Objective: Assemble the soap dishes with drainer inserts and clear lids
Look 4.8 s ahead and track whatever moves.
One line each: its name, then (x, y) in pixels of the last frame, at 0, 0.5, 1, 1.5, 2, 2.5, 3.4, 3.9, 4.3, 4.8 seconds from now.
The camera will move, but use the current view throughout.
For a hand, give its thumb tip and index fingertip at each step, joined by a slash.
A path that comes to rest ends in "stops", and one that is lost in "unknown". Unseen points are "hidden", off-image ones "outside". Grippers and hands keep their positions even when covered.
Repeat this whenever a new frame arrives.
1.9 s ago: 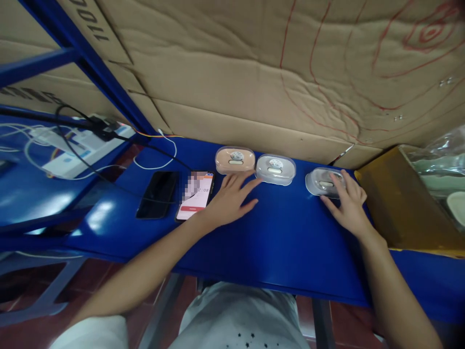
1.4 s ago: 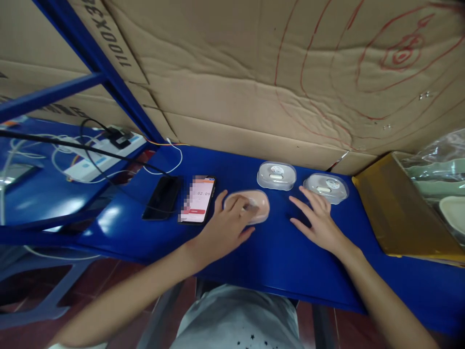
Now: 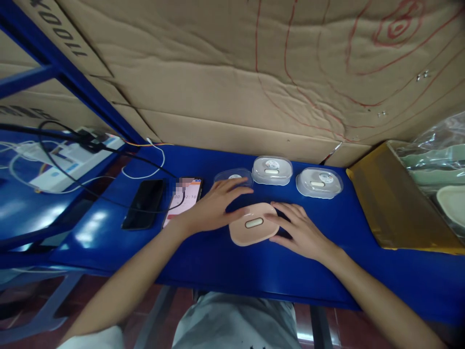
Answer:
peach slotted soap dish insert: (254, 225) (261, 214) (244, 195) (243, 205) (241, 199) (233, 198) stops
cream soap dish base: hidden (261, 219) (256, 220) (247, 237) (232, 232) stops
grey slotted soap dish insert: (272, 172) (272, 172) (272, 172) (272, 172) (272, 172) (272, 172) (272, 172) (272, 172) (272, 188) (274, 198)
left hand: (246, 209)/(253, 193) (256, 234)/(266, 213) (239, 211)/(246, 195) (233, 220)/(248, 205) (237, 218)/(247, 197) (237, 221)/(247, 191) (234, 220)/(242, 193) stops
right hand: (272, 237)/(264, 217) (276, 228)/(270, 207) (273, 233)/(263, 219) (263, 256)/(254, 248) (261, 243)/(251, 226) (272, 185)/(265, 165) (272, 173)/(268, 158) (271, 172)/(265, 161) (273, 170)/(268, 158) (272, 178)/(264, 167)

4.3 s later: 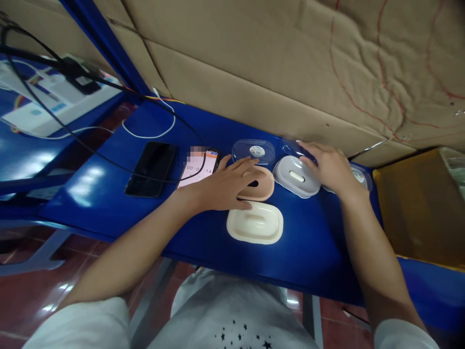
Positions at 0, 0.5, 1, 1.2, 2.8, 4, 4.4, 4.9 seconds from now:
grey slotted soap dish insert: (297, 176) (297, 188) (296, 186) (295, 186) (297, 179) stops
grey slotted soap dish insert: (355, 180) (355, 180) (355, 180) (355, 180) (355, 180) (348, 219) (367, 204) (341, 187)
clear lid with sticker: (355, 176) (355, 176) (355, 176) (355, 176) hidden (333, 162) stops
cream soap dish base: hidden hidden hidden hidden hidden (347, 219) (347, 229) (347, 229)
left hand: (249, 204)/(262, 176) (249, 202)/(262, 175) (249, 202)/(261, 175) (250, 202)/(261, 176) (245, 195)/(256, 172) (248, 193)/(256, 165) stops
right hand: (302, 157)/(296, 142) (299, 166)/(291, 151) (295, 189)/(292, 174) (293, 206)/(290, 185) unknown

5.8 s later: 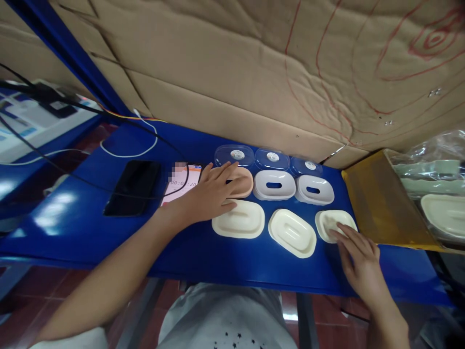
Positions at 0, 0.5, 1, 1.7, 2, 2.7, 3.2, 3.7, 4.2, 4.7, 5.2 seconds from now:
peach slotted soap dish insert: (234, 182) (234, 182) (234, 182) (234, 182) (226, 183) (221, 224) (223, 224) (219, 224) (220, 225) (225, 195) (233, 162)
clear lid with sticker: (235, 156) (235, 156) (235, 156) (235, 156) (235, 156) (235, 156) (232, 157) (226, 200) (222, 223) (225, 191) (233, 158)
cream soap dish base: (238, 219) (232, 219) (231, 219) (229, 222) (229, 222) (226, 224) (226, 224) (223, 224) hidden hidden hidden
cream soap dish base: (292, 233) (281, 220) stops
cream soap dish base: (336, 226) (336, 226) (337, 225) (323, 222) stops
left hand: (232, 200)/(245, 181) (234, 244)/(247, 228) (229, 234)/(238, 214) (221, 242)/(231, 220) (214, 248)/(223, 223) (210, 243)/(208, 217) (213, 246)/(213, 220) (212, 246)/(191, 214) (213, 246)/(207, 218) (213, 210)/(222, 193) (256, 202)/(260, 189)
right hand: (336, 248)/(327, 234) (297, 243)/(284, 230) (316, 245)/(319, 225) (276, 227)/(269, 202) (236, 198)/(225, 170) (234, 242)/(218, 211) (235, 174)/(227, 149) (226, 217)/(218, 185) (222, 246)/(213, 213) (263, 216)/(264, 182) (286, 209)/(284, 189)

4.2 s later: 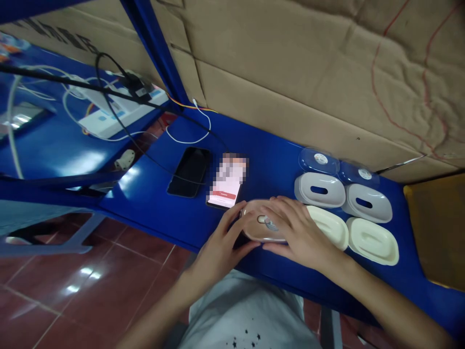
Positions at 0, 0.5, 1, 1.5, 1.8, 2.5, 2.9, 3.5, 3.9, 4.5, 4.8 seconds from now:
peach slotted soap dish insert: (264, 222) (276, 194) (296, 156) stops
clear lid with sticker: (266, 220) (276, 190) (295, 153) stops
grey slotted soap dish insert: (319, 190) (319, 190) (319, 190) (319, 190) (320, 192) (303, 203) (301, 204) (301, 207) (303, 206) (305, 212) (304, 211)
clear lid with sticker: (319, 162) (319, 162) (319, 162) (319, 162) (319, 162) (319, 162) (319, 162) (319, 171) (317, 205) (308, 211) (306, 210)
cream soap dish base: (325, 229) (325, 229) (325, 229) (305, 222) (297, 215) (303, 204) (302, 205) (301, 207) (303, 206) hidden hidden
left hand: (256, 240)/(255, 213) (259, 205)/(271, 190) (305, 206)/(310, 192) (296, 239)/(306, 209) (282, 225)/(301, 198) (290, 218)/(312, 182) (288, 218)/(306, 186) (286, 220)/(303, 181) (290, 221)/(308, 177) (290, 225)/(313, 187) (289, 223)/(313, 190)
right hand: (264, 242)/(260, 209) (311, 222)/(320, 186) (333, 218)/(333, 196) (331, 219)/(330, 199) (327, 214)/(336, 188) (315, 225)/(316, 202) (315, 227)/(318, 203) (314, 184)/(317, 164) (318, 223)/(320, 194) (308, 233)/(311, 205) (305, 233)/(308, 202)

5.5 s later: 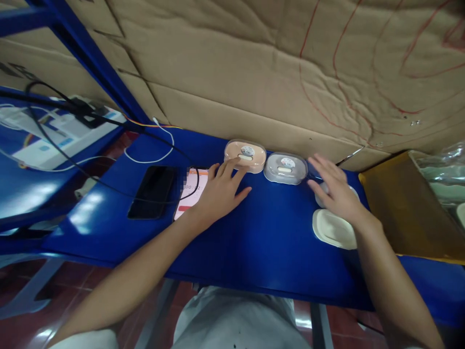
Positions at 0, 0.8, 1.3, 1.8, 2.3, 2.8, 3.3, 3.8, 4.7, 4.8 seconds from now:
grey slotted soap dish insert: (338, 198) (335, 195) (316, 204) (313, 206) (280, 220) (280, 220) (281, 218) (279, 220) (329, 178) (329, 178)
clear lid with sticker: (320, 170) (320, 170) (320, 170) (320, 170) (320, 170) (320, 191) (289, 217) (281, 217) (332, 175) (332, 175)
cream soap dish base: (336, 230) (282, 214) (276, 206) (278, 213) (280, 218) (282, 218) (282, 217) hidden hidden hidden
left hand: (248, 186)/(250, 170) (269, 234)/(279, 209) (263, 223)/(273, 194) (264, 230)/(279, 190) (269, 242)/(285, 202) (269, 238)/(284, 203) (270, 238)/(281, 193) (269, 243)/(284, 195) (263, 218)/(281, 200) (263, 217)/(281, 201)
right hand: (309, 185)/(305, 162) (332, 195)/(329, 179) (315, 223)/(318, 192) (314, 227)/(317, 199) (287, 240)/(276, 219) (313, 200)/(320, 178) (294, 235)/(294, 201) (279, 236)/(280, 205) (322, 196)/(321, 191) (320, 197)/(318, 193)

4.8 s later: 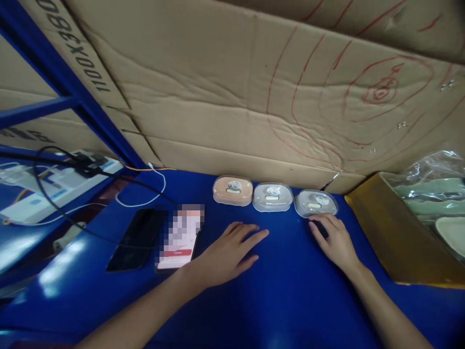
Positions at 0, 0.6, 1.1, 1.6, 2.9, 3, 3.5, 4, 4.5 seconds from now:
peach slotted soap dish insert: (232, 191) (232, 191) (232, 196) (233, 209) (250, 230) (253, 233) (249, 233) (249, 236) (249, 232)
clear lid with sticker: (232, 188) (232, 188) (232, 193) (233, 206) (250, 227) (257, 231) (274, 260) (268, 284) (266, 276)
left hand: (254, 254)/(270, 234) (242, 212)/(247, 192) (233, 213)/(239, 194) (235, 219)/(240, 204) (250, 245)/(255, 219) (256, 250)/(259, 220) (279, 284)/(282, 245) (235, 248)/(247, 230) (248, 252)/(255, 234)
right hand: (311, 225)/(309, 220) (304, 230)/(297, 223) (303, 231)/(296, 223) (302, 231)/(296, 222) (304, 235)/(297, 221) (303, 236)/(296, 219) (286, 277)/(277, 242) (289, 304)/(272, 269) (286, 296)/(270, 263)

